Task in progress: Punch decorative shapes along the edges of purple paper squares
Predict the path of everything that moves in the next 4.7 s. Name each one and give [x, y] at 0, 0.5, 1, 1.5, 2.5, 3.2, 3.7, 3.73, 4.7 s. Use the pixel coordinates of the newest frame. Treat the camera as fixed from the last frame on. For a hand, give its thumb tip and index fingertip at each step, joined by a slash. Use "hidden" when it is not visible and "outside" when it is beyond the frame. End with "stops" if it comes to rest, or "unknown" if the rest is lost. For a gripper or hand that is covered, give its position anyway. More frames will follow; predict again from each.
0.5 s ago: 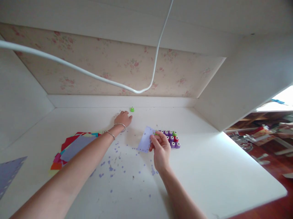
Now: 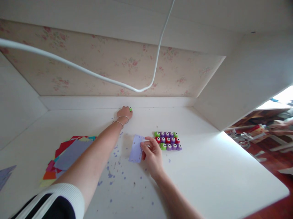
small purple paper square: [136, 148] [133, 152] [131, 158] [130, 159] [130, 161] [129, 161] [128, 165] stops
green craft punch: [130, 109] [119, 145] [117, 163] [120, 163] [122, 164] [121, 164] [123, 165] stops
left hand: [131, 113]/[128, 110] [117, 147]/[119, 146] [116, 166]/[119, 159] [120, 168]/[122, 160] [121, 169]/[123, 161] [122, 169]/[123, 161] [123, 170]/[125, 162] [123, 170]/[125, 162] [126, 163]/[127, 159]
right hand: [143, 142]/[145, 139] [138, 146]/[140, 143] [134, 152]/[135, 151] [133, 152]/[134, 151] [134, 155]/[132, 153] [131, 154]/[132, 153] [130, 158]/[130, 155] stops

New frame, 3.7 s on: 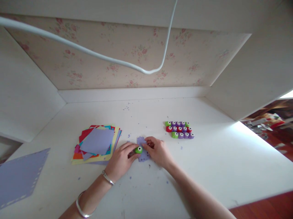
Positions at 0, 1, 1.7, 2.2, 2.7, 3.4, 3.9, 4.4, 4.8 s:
left hand: [139, 154]/[140, 147] [141, 147]/[142, 145] [140, 150]/[146, 145] [142, 150]/[146, 145] [143, 151]/[149, 149] [139, 152]/[143, 143] [138, 149]/[143, 145] [140, 148]/[144, 150] [139, 147]/[143, 151]
right hand: [145, 144]/[144, 141] [146, 144]/[144, 142] [146, 144]/[144, 142] [143, 151]/[140, 151] [143, 153]/[138, 155] [136, 153]/[139, 153] [139, 151]/[139, 152] stops

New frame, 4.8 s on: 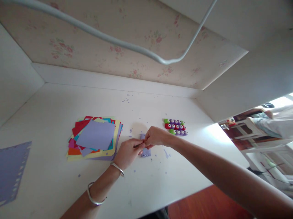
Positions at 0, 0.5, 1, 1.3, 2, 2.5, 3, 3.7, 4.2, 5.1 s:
small purple paper square: [146, 148] [149, 147] [154, 144] [158, 143] [157, 141] [157, 141] [161, 144] [161, 145] [159, 142] [156, 144]
green craft punch: [142, 146] [141, 145] [142, 143] [145, 144] [140, 136] [137, 134] [140, 136] [147, 145] [150, 150] [146, 145]
left hand: [146, 144]/[148, 147] [144, 148]/[144, 140] [143, 146]/[140, 139] [145, 147]/[144, 140] [143, 140]/[139, 135] [140, 137]/[134, 132] [141, 139]/[139, 133] [146, 146]/[148, 139] [149, 150]/[153, 145] [146, 146]/[147, 143]
right hand: [144, 146]/[145, 147] [153, 137]/[151, 137] [153, 137]/[152, 130] [152, 141]/[150, 132] [152, 138]/[151, 133] [154, 137]/[151, 133] [156, 136]/[152, 133] [154, 138]/[150, 137] [157, 135]/[153, 134] [156, 140]/[155, 128]

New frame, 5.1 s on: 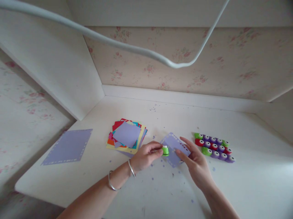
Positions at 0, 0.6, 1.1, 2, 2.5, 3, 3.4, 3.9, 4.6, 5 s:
small purple paper square: [174, 150] [172, 154] [166, 142] [159, 141] [69, 141] [70, 142] stops
green craft punch: [165, 151] [166, 154] [161, 144] [171, 147] [170, 149] [170, 150] [171, 150] [186, 150] [201, 150] [201, 149]
left hand: [166, 151]/[168, 151] [166, 154]/[168, 151] [162, 146]/[163, 141] [154, 144]/[155, 138] [68, 142]/[66, 140] unknown
right hand: [178, 150]/[179, 138] [173, 152]/[174, 141] [171, 158]/[171, 151] [172, 154]/[173, 143] [171, 155]/[171, 144] [171, 155]/[171, 144] [172, 156]/[172, 145] [186, 153]/[186, 145] [200, 151]/[204, 147] [198, 148]/[206, 142]

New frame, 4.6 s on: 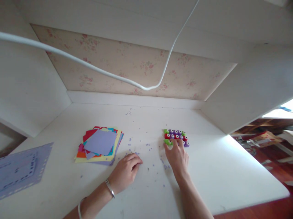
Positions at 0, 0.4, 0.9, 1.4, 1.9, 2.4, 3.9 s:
green craft punch: [168, 142] [168, 142] [167, 141] [167, 141] [167, 141] [167, 141] [129, 115]
left hand: [138, 163]/[143, 166] [138, 164]/[144, 166] [138, 164]/[144, 166] [140, 168]/[146, 170] [122, 146]/[124, 145] [127, 157]/[131, 149] [130, 161]/[135, 158]
right hand: [167, 143]/[170, 140] [165, 141]/[171, 135] [151, 147]/[154, 154] [155, 145]/[158, 154] [160, 143]/[164, 153] [155, 146]/[159, 155] [129, 116]/[130, 114]

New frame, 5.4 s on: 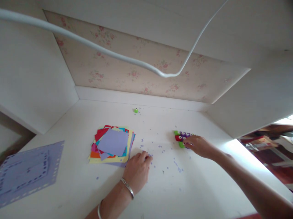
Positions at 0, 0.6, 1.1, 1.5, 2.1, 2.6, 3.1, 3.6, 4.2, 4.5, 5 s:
green craft punch: [182, 145] [141, 113] [140, 112] stops
green craft punch: [177, 133] [177, 133] [177, 133] [177, 133] [174, 130] [149, 115] [143, 112] stops
green craft punch: [194, 136] [194, 136] [194, 136] [194, 136] [194, 136] [194, 136] [194, 136] [194, 136] [190, 132] [167, 117] [146, 113]
right hand: [185, 144]/[182, 147] [143, 112]/[142, 114] [140, 109]/[139, 110] [160, 110]/[159, 112] [176, 128]/[174, 129] [150, 113]/[149, 114] [143, 110]/[142, 110] [177, 120]/[175, 121] [193, 130]/[191, 132] [171, 117]/[168, 118] [147, 112]/[147, 112]

